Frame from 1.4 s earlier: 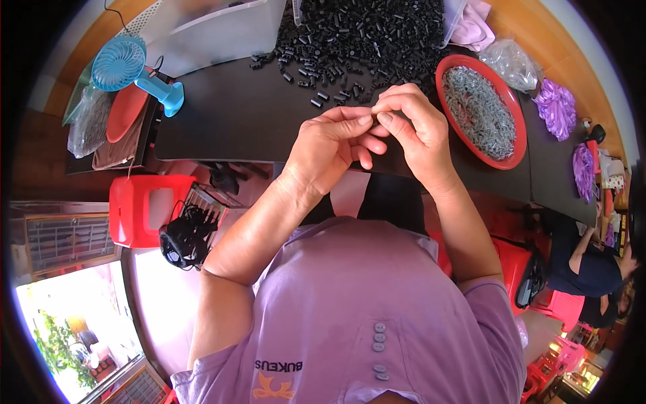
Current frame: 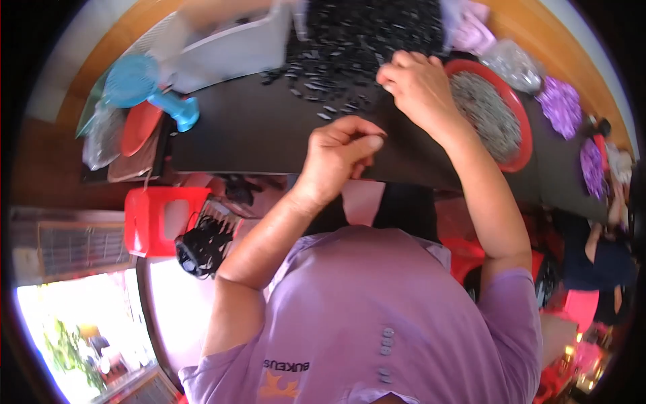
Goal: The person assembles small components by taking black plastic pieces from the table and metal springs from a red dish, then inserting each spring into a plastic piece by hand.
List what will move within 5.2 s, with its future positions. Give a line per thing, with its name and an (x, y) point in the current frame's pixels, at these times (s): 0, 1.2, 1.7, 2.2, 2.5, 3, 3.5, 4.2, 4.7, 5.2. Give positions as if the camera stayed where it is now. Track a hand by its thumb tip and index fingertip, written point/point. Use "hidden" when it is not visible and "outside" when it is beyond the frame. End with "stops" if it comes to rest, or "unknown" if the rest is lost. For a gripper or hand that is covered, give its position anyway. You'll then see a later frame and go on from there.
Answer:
small black plastic piece: (384, 136) (182, 108) (176, 112) (278, 109) (366, 120) (362, 129) (364, 122) (377, 113) stops
left hand: (379, 140)/(383, 138) (178, 108)/(181, 101) (173, 114)/(177, 104) (222, 126)/(222, 117) (359, 125)/(358, 118) (357, 132)/(356, 126) (360, 128)/(360, 122) (372, 115)/(373, 113) stops
right hand: (396, 87)/(392, 85) (396, 101)/(398, 97) (424, 84)/(428, 81) (469, 135)/(474, 132) (438, 106)/(434, 99) (455, 115)/(453, 111) (439, 123)/(439, 117) (388, 107)/(382, 102) (391, 110)/(377, 103) (386, 106)/(375, 93)

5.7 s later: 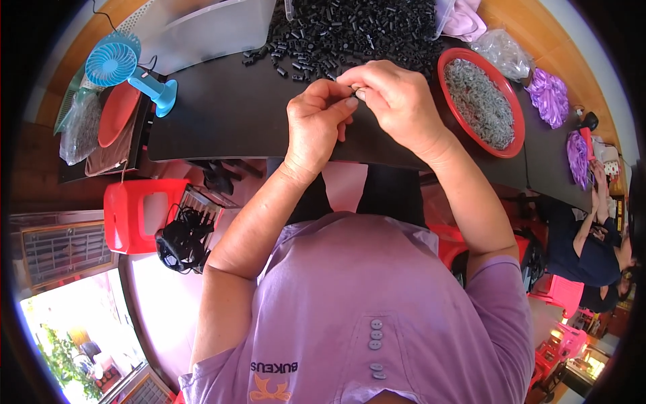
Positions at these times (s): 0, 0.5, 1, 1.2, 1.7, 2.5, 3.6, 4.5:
left hand: (355, 98)/(352, 95) (355, 100)/(353, 98) (353, 97)/(350, 98) (353, 97)/(351, 97) (348, 90)/(348, 92) (350, 95)/(356, 97) outside (370, 79)/(372, 74)
right hand: (365, 88)/(347, 77) (375, 88)/(357, 77) (365, 91)/(354, 76) (367, 89)/(357, 69) (356, 102)/(349, 78) (363, 104)/(359, 81) (455, 121)/(462, 120) (468, 107)/(465, 105)

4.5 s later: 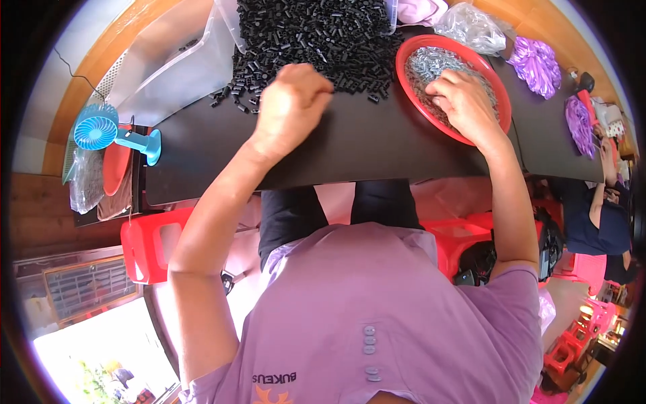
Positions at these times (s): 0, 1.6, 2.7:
small metal spring: hidden (425, 76) (349, 97)
left hand: (327, 94)/(327, 89) (364, 110)/(366, 101) (348, 105)/(354, 101)
right hand: (441, 97)/(438, 96) (429, 76)/(427, 65) (356, 86)/(357, 72)

